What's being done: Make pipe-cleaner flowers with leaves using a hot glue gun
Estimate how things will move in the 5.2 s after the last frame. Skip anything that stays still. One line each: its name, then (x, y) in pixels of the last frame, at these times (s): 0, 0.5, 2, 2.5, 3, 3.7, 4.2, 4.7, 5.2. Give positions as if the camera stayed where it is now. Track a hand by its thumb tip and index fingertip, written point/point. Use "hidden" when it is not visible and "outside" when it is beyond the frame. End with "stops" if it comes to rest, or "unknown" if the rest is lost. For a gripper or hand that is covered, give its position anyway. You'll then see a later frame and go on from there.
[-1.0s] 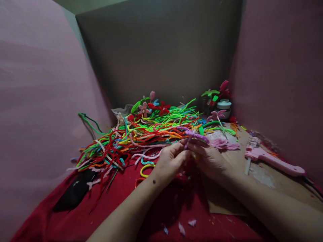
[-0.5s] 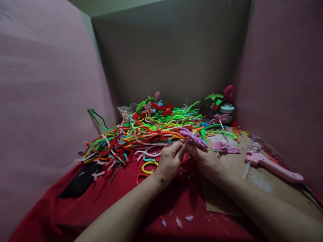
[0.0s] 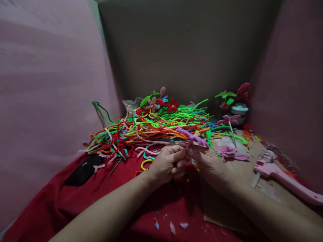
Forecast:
purple pipe-cleaner flower: (192, 138) (190, 136) (186, 134) (190, 137) (193, 139) (190, 135) (189, 136) (191, 139) (192, 136)
left hand: (187, 150)/(188, 157) (188, 151)/(190, 157) (183, 145)/(180, 152) (186, 151)/(187, 151) (182, 150)/(183, 159) (186, 148)/(182, 152) (186, 148)/(183, 157) (183, 152)/(185, 158) (184, 148)/(181, 154)

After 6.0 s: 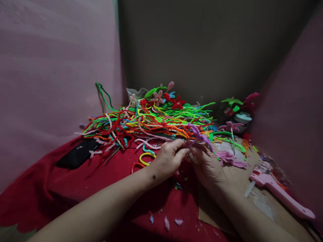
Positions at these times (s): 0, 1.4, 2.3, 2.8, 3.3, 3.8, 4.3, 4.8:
left hand: (190, 150)/(189, 155) (194, 148)/(189, 156) (184, 147)/(186, 149) (192, 148)/(187, 150) (192, 148)/(186, 153) (192, 147)/(188, 155) (186, 147)/(188, 152) (189, 147)/(186, 153)

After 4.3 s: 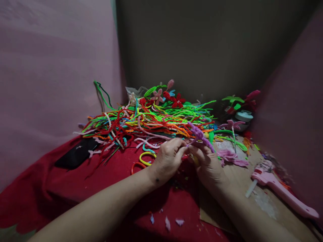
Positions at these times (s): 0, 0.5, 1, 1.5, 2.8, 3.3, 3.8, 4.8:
left hand: (186, 147)/(189, 151) (190, 146)/(187, 152) (192, 148)/(190, 154) (185, 149)/(189, 149) (193, 149)/(188, 155) (191, 150)/(190, 155) (193, 148)/(191, 152) (187, 149)/(190, 151)

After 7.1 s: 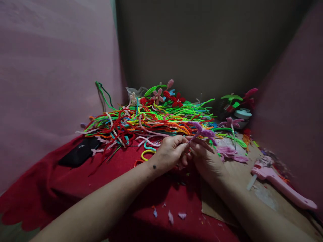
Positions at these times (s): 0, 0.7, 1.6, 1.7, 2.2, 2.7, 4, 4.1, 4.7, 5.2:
purple pipe-cleaner flower: (201, 132) (205, 132) (204, 130) (204, 130) (202, 128) (203, 130) (208, 131) stops
left hand: (192, 145)/(191, 152) (190, 147)/(190, 147) (188, 143)/(188, 148) (188, 143)/(187, 149) (188, 141)/(185, 147) (191, 145)/(187, 152) stops

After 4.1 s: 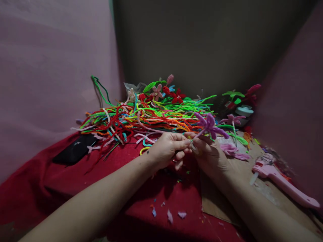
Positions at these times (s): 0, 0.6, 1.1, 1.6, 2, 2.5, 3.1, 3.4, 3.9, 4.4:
purple pipe-cleaner flower: (209, 126) (209, 128) (209, 127) (210, 128) (209, 127) (209, 124) (211, 124) (210, 123) (211, 122) outside
small yellow tape roll: hidden hidden hidden hidden (194, 146) hidden hidden hidden hidden (268, 126)
left hand: (195, 143)/(188, 149) (190, 143)/(187, 147) (193, 141)/(190, 149) (193, 145)/(190, 147) (191, 140)/(188, 146) (193, 141)/(188, 148) (193, 140)/(191, 150) (192, 139)/(191, 147) (194, 142)/(193, 151) (202, 142)/(203, 145)
right hand: (194, 139)/(192, 134) (192, 139)/(192, 136) (193, 141)/(191, 136) (193, 139)/(193, 135) (192, 141)/(190, 134) (193, 139)/(190, 134) (196, 139)/(191, 133) (196, 138)/(190, 133) (195, 139)/(191, 134) (289, 118)/(280, 115)

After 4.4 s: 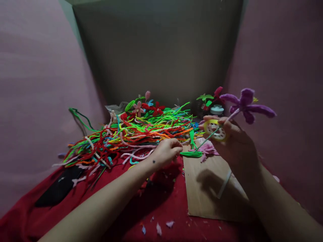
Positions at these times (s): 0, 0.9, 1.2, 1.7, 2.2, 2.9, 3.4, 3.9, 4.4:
purple pipe-cleaner flower: (244, 106) (235, 114) (212, 124) (199, 134) (196, 133) (199, 134) (196, 137) (194, 133) (199, 136)
green pipe-cleaner leaf: (192, 154) (188, 140) (175, 122) (190, 132) (184, 131) (186, 130) (185, 133) (183, 133) (187, 136)
small yellow tape roll: (216, 130) (213, 135) (196, 141) hidden hidden hidden hidden hidden hidden
left hand: (181, 150)/(184, 152) (176, 150)/(175, 151) (184, 141)/(175, 141) (192, 150)/(184, 151) (192, 149)/(183, 153) (185, 151)/(189, 152) (184, 154)/(187, 158) (183, 151)/(185, 155) (190, 153)/(185, 160)
right hand: (226, 122)/(221, 121) (219, 130)/(216, 129) (200, 139)/(198, 136) (189, 149)/(191, 152) (188, 149)/(189, 152) (188, 148)/(189, 152) (185, 151)/(186, 150) (184, 149)/(183, 149) (187, 152)/(182, 147)

